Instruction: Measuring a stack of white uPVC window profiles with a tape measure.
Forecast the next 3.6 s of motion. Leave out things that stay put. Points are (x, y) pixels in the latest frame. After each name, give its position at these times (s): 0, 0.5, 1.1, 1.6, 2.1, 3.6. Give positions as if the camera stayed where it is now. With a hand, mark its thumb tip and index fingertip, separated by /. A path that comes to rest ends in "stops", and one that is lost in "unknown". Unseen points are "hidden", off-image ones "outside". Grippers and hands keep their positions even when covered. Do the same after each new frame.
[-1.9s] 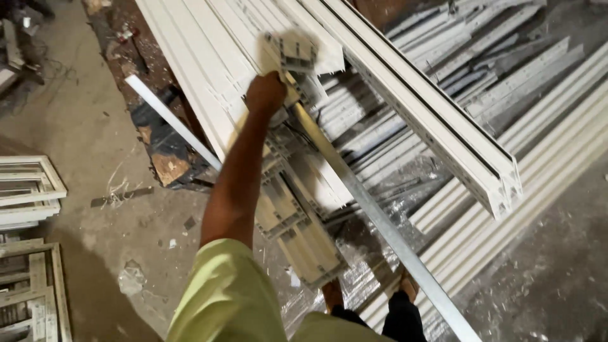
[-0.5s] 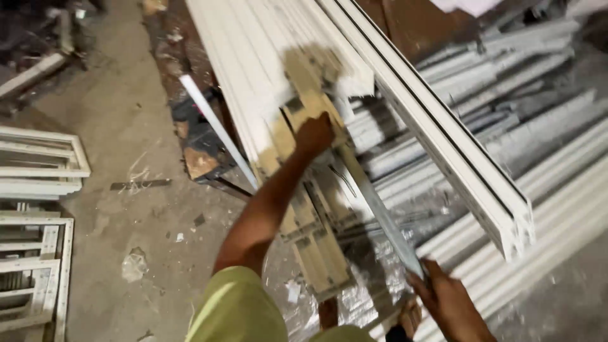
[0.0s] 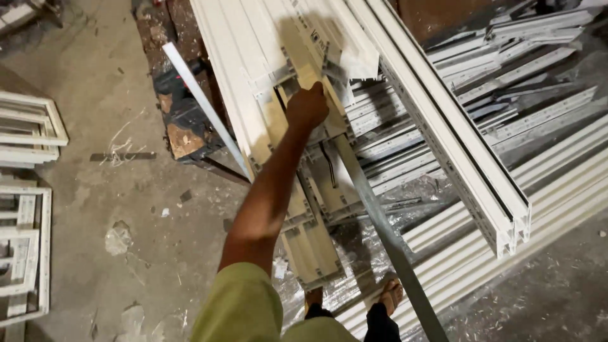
long galvanized steel bar: (389, 237) (374, 232) (365, 204) (357, 186) hidden hidden
long galvanized steel bar: (207, 109) (207, 109) (207, 109) (207, 109) (207, 109) (178, 186)
long white hollow uPVC profile: (299, 57) (307, 68) (315, 84) (324, 97) (347, 89) hidden
left hand: (326, 100)/(319, 91) (323, 105)/(320, 95) (325, 110)/(320, 106) (325, 107)/(324, 98) (345, 92)/(342, 81) (215, 181)/(209, 178)
right hand: (443, 321)/(442, 329) (402, 279)/(403, 287) (395, 196)/(392, 208) (393, 192)/(419, 170) (389, 119)/(417, 101) (255, 199)/(257, 193)

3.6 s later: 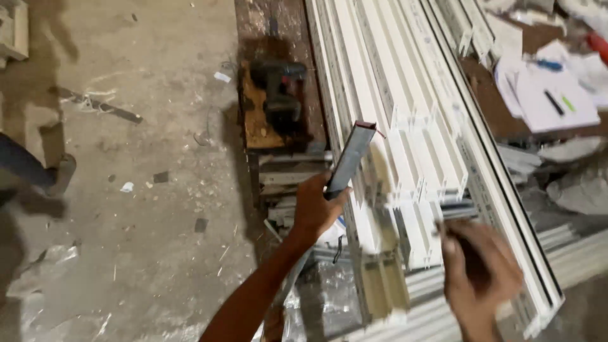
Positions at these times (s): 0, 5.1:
long galvanized steel bar: (340, 179) (453, 307)
right hand: (454, 218)/(455, 213) outside

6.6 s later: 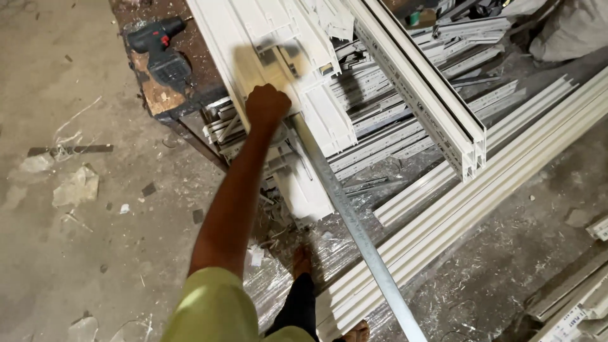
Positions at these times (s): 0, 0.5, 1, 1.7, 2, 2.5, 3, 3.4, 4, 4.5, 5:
blue and white tape measure: hidden hidden (384, 275) (463, 238) (487, 158) (430, 79) (435, 68) (407, 70) (384, 55) (326, 92) (255, 61)
white uPVC track profile: hidden hidden hidden (227, 6) (227, 6) outside outside outside outside stops
left hand: (280, 95)/(276, 105) (282, 96)/(276, 105) (391, 213)/(395, 220) (356, 105)/(338, 89) (306, 14)/outside outside (246, 36)/(201, 21) (271, 34)/(233, 29) (290, 27)/(244, 17) (329, 78)/(311, 77) (273, 58)/(228, 54)

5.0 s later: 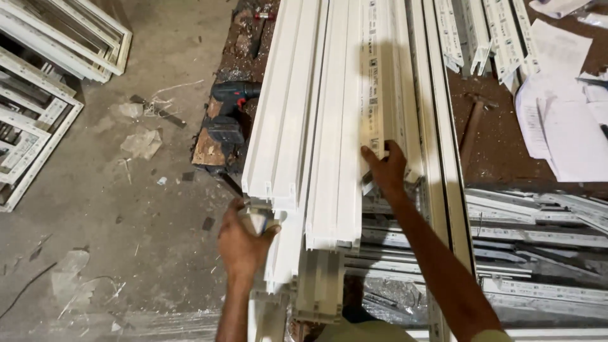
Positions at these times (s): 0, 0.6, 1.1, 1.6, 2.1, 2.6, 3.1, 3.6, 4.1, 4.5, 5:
blue and white tape measure: (255, 224) (252, 228) (256, 230) (256, 262) (270, 324) (270, 327) outside outside outside (248, 282) (260, 253)
white mitred uPVC profile: (380, 81) (324, 80) (341, 96) (317, 107) stops
left hand: (276, 229)/(235, 206) (277, 235)/(243, 205) (277, 236)/(244, 201) (273, 263)/(257, 234) (268, 324)/(262, 280) outside/(243, 302) (241, 339)/(248, 298) outside/(239, 341) (244, 326)/(258, 337) (246, 258)/(263, 266) outside
right hand: (368, 155)/(382, 151) (303, 163)/(318, 158) (314, 200)/(323, 203) (319, 276)/(321, 245) (291, 309)/(283, 298) (270, 332)/(273, 301) outside/(246, 323) (322, 239)/(317, 230) (261, 191)/(264, 181) (249, 204)/(254, 213) (294, 76)/(298, 84)

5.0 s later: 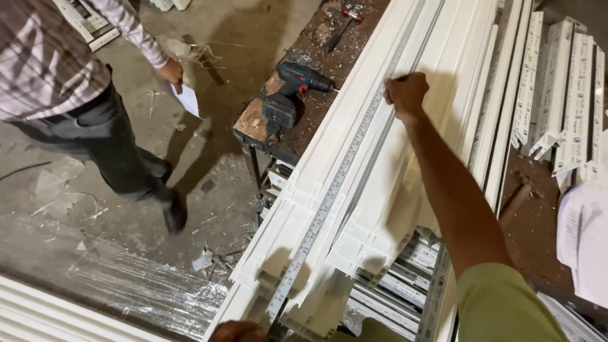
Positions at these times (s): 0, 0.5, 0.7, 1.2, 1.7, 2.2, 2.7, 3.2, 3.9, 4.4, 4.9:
blue and white tape measure: (306, 240) (318, 219) (339, 184) (333, 230) (316, 264) (321, 273) (310, 269) (353, 221) (354, 265) (318, 304) (304, 328)
shorter white mitred uPVC profile: (467, 141) (467, 141) (467, 141) (467, 141) (467, 141) (467, 141) (467, 141) (467, 141) (458, 151) (493, 168) (559, 163)
left hand: outside (321, 194)/(334, 209) (342, 162)/(353, 175) (330, 203)/(341, 217) (316, 235)/(327, 243) (314, 248)/(318, 245) (326, 237)/(335, 248) (369, 185)/(377, 182) (362, 220)/(371, 225) (322, 252)/(332, 255) (311, 271)/(323, 275)
right hand: (383, 79)/(384, 88) (367, 115)/(371, 115) (371, 117)/(376, 117) (376, 112)/(381, 113) unknown

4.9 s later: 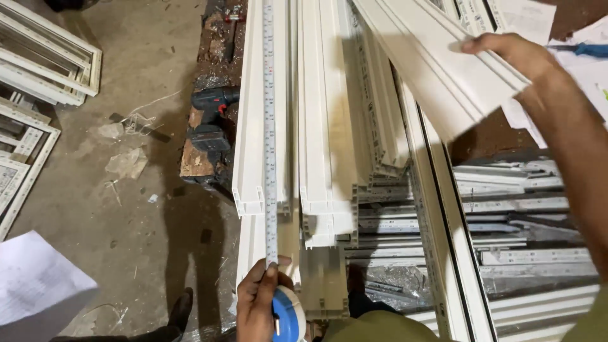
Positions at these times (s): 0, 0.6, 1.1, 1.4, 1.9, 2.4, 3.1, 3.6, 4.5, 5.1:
blue and white tape measure: (288, 315) (326, 303) (405, 259) (418, 218) (419, 265) (375, 307) (411, 251) (406, 176) (414, 147) (418, 204)
shorter white mitred uPVC profile: (439, 55) (409, 90) (408, 83) stops
left hand: (272, 265)/(288, 261) (318, 246)/(332, 246) (390, 219)/(401, 223) (408, 195)/(419, 203) (404, 229)/(413, 238) (370, 285)/(371, 289) (403, 221)/(411, 232) (405, 179)/(416, 186) (404, 126)/(410, 137) (405, 175)/(417, 187)
right hand: (456, 70)/(458, 66) (398, 149)/(411, 143) (402, 127)/(401, 131) (397, 144)/(392, 145) (394, 96)/(392, 103) (473, 64)/(480, 64) (421, 72)/(413, 79) (396, 95)/(398, 105) (395, 68)/(396, 80) (393, 88)/(397, 85)

